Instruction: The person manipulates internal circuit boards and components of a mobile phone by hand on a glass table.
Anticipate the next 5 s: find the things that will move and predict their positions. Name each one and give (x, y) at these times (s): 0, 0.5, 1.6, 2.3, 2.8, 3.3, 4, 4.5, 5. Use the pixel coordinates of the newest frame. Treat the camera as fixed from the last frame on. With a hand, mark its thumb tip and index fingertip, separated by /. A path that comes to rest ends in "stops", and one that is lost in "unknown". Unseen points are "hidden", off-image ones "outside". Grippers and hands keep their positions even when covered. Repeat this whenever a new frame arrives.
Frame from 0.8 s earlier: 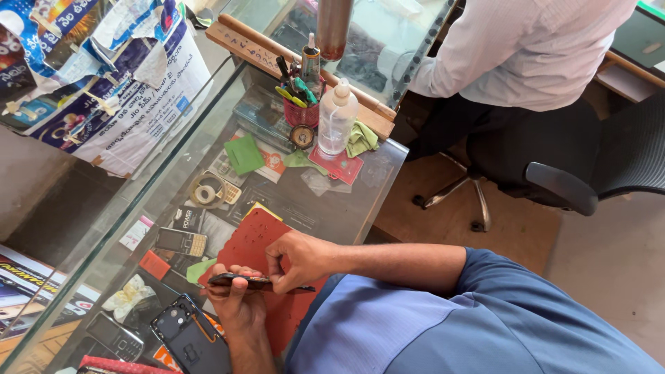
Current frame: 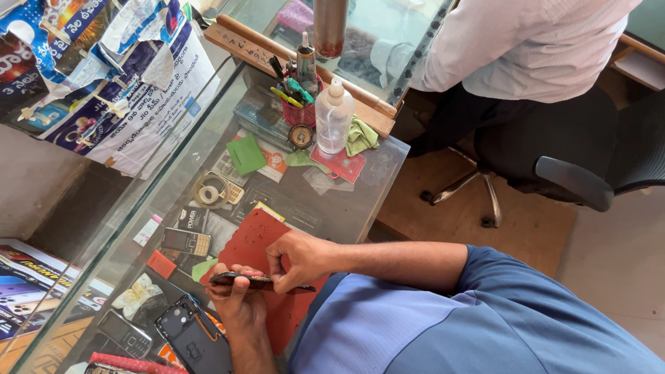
opened smartphone with exposed white battery: (260, 283) (260, 285) (259, 308) (260, 309) (242, 331) (227, 348) (272, 313) (276, 313) (281, 306)
left hand: (244, 279)/(229, 277) (246, 281)/(229, 284) (246, 298)/(238, 297) (245, 298)/(235, 302) (203, 343)/(210, 324) (143, 359)/(181, 349) (258, 329)/(252, 309) (264, 320)/(257, 304) (304, 322)/(261, 294)
right hand: (280, 285)/(282, 277) (280, 287)/(280, 278) (282, 293)/(284, 293) (283, 295)/(285, 293) (273, 288)/(267, 285) (277, 320)/(276, 328) (284, 271)/(292, 279) (323, 186)/(326, 183) unknown

